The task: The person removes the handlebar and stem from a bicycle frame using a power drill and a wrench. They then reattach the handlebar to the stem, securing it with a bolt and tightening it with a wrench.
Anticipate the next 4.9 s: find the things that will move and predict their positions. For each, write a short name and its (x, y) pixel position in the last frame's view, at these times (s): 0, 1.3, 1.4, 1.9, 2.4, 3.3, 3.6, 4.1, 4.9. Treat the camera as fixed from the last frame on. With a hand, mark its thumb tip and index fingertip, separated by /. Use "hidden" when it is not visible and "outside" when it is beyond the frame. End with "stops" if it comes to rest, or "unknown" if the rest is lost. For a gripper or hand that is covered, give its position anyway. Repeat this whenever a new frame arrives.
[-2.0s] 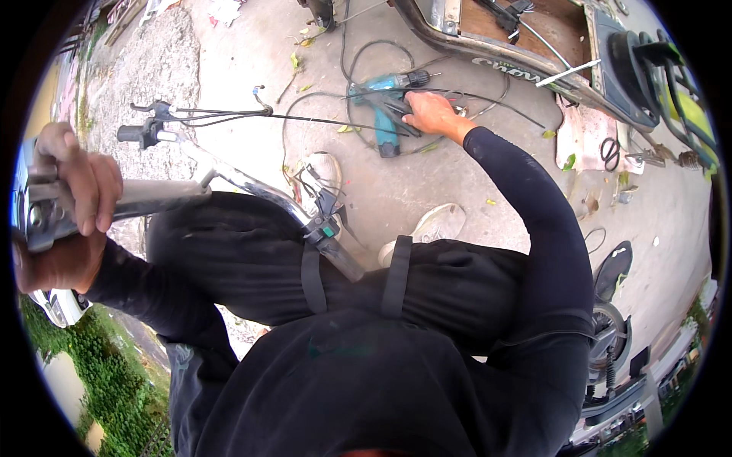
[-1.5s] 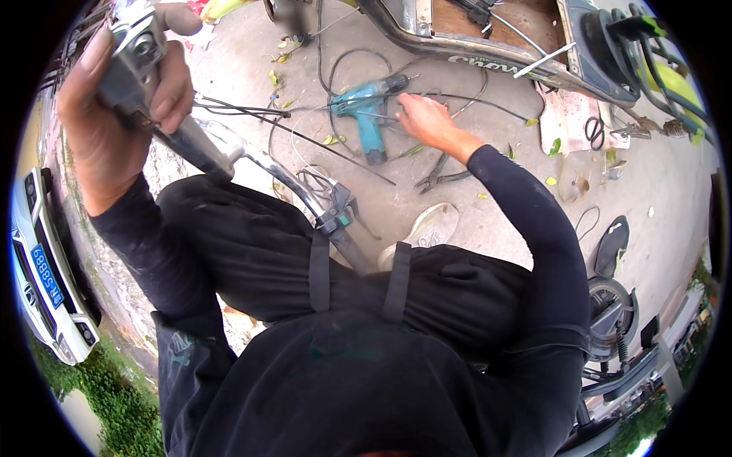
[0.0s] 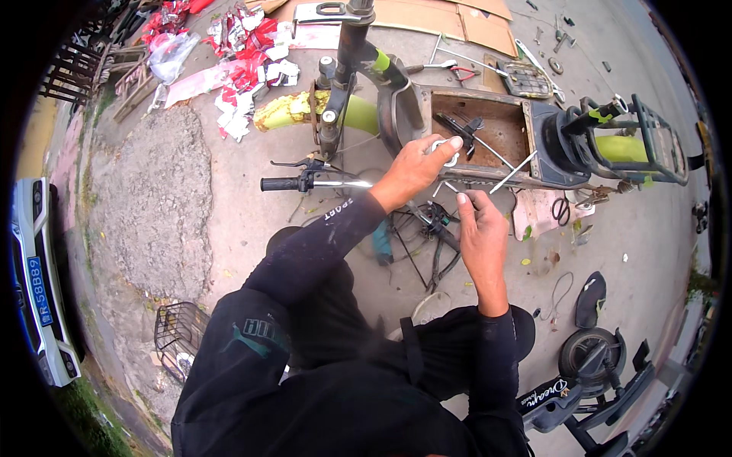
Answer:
chrome handlebar with stem, black grips and cables: (383, 185) (394, 188) (399, 189) (399, 181) (403, 185) (406, 187) (382, 178) (376, 184) (366, 204)
L-shaped metal hex key: (453, 189) (443, 181) (433, 171) (434, 166) (434, 165) (433, 169) (431, 197) (433, 217) hidden
left hand: (454, 143)/(447, 159) (395, 132)/(411, 151) (391, 136)/(408, 152) (402, 143)/(409, 165) (400, 145)/(414, 159) (401, 146)/(418, 160) (417, 155)/(425, 164) (421, 152)/(429, 164) (434, 150)/(434, 163)
right hand: (465, 194)/(458, 204) (436, 189)/(436, 175) (434, 177)/(433, 172) (436, 174)/(442, 168) (435, 174)/(442, 168) (434, 177)/(439, 169) (438, 174)/(436, 177) (434, 200)/(447, 168) (433, 206)/(429, 194)

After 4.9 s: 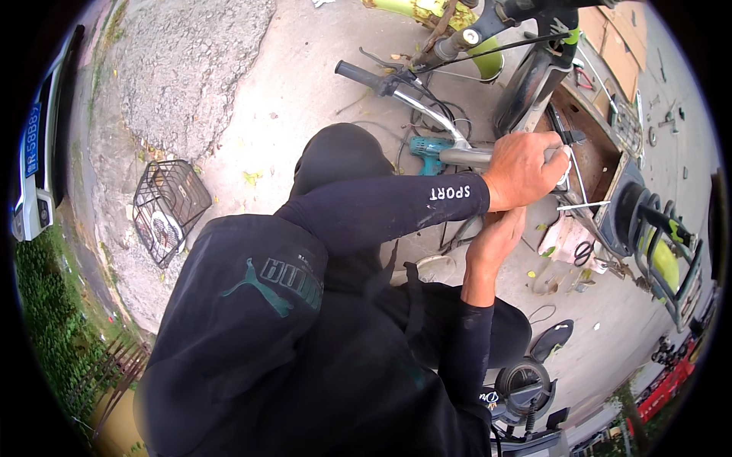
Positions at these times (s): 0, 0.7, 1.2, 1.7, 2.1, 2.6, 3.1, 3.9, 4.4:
chrome handlebar with stem, black grips and cables: (460, 153) (469, 156) (494, 151) (510, 165) (512, 168) (503, 163) (506, 173) (510, 177) (505, 164)
L-shaped metal hex key: hidden hidden (534, 211) (518, 169) (553, 219) (507, 168) (550, 171) (577, 205) hidden
left hand: (565, 156)/(551, 163) (560, 161)/(549, 170) (548, 148)/(541, 163) (530, 130)/(532, 153) (536, 134)/(536, 154) (530, 114)/(532, 137) (537, 138)/(536, 158) (540, 155)/(538, 173) (545, 159)/(537, 165)
right hand: (519, 197)/(516, 179) (566, 161)/(568, 153) (482, 230)/(518, 214) (537, 163)/(531, 149) (528, 222)/(562, 217) (492, 176)/(501, 169) (579, 175)/(579, 167) (595, 197)/(600, 191) (556, 183)/(568, 167)

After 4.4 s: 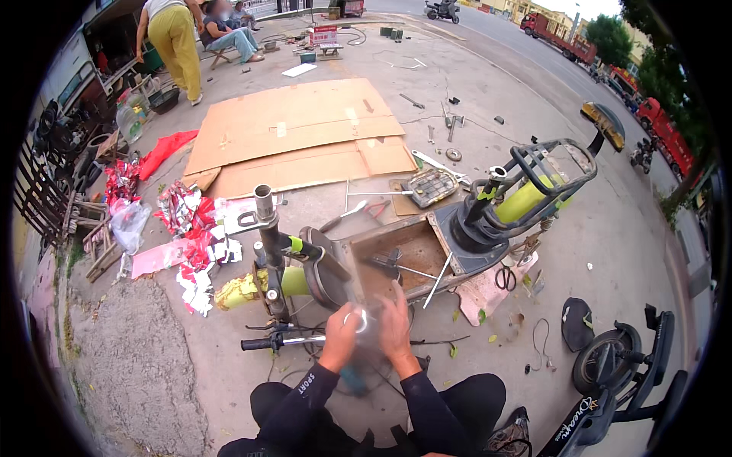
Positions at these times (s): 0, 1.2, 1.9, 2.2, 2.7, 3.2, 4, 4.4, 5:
chrome handlebar with stem, black grips and cables: (343, 337) (355, 341) (359, 344) (355, 343) (349, 346) (355, 348) (363, 346) (365, 350) (369, 353)
L-shaped metal hex key: hidden (381, 330) (385, 306) (378, 314) (362, 316) (368, 323) (370, 338) hidden hidden
left hand: (357, 311)/(362, 316) (359, 305)/(370, 312) (357, 314)/(367, 322) (351, 309)/(362, 315) (339, 308)/(351, 312) (345, 313)/(356, 318) (360, 321)/(364, 322) (369, 326)/(371, 325) (377, 335)/(378, 331)
right hand: (385, 308)/(384, 291) (360, 375)/(368, 349) (394, 269)/(383, 286) (384, 295)/(383, 283) (367, 324)/(370, 312) (368, 328)/(373, 320) (380, 324)/(369, 330) (383, 326)/(372, 338) (393, 332)/(382, 356)

